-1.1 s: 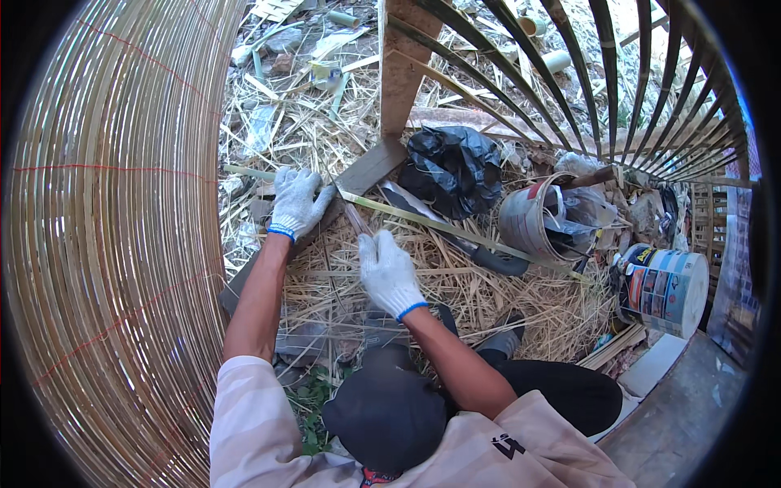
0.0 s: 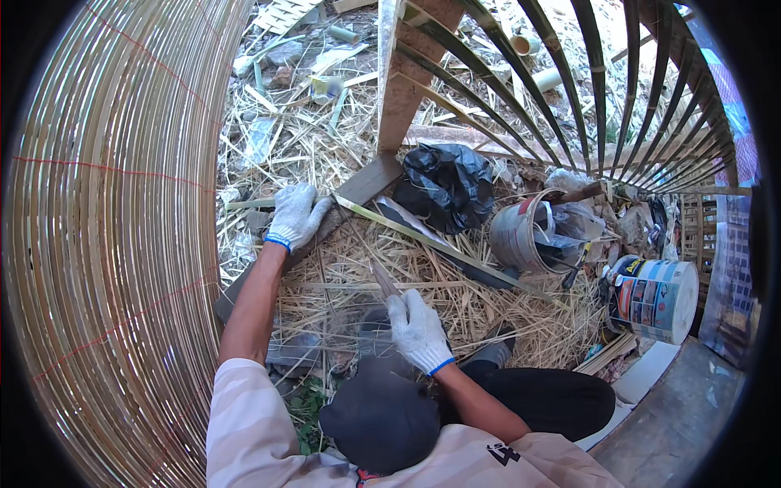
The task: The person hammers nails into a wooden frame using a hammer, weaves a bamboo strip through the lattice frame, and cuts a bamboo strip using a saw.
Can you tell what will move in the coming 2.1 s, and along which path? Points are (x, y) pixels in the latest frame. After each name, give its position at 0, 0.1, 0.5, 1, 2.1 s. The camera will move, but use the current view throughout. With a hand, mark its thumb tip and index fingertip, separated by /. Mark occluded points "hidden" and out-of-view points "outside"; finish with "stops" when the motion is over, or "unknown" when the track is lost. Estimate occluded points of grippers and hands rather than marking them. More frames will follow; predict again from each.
hand saw with wooden handle: (366, 250) (357, 233) (410, 226) (433, 234) (448, 238)
short bamboo strip: (278, 201) (277, 201) (283, 207) (303, 253) (402, 332)
left hand: (328, 202)/(311, 204) (329, 202)/(313, 203) (317, 211)/(311, 194) (321, 247)/(334, 206) (390, 273)/(404, 264)
right hand: (391, 300)/(402, 312) (383, 277)/(393, 287) (438, 265)/(448, 269) (486, 296)/(496, 285) (493, 270)/(503, 264)

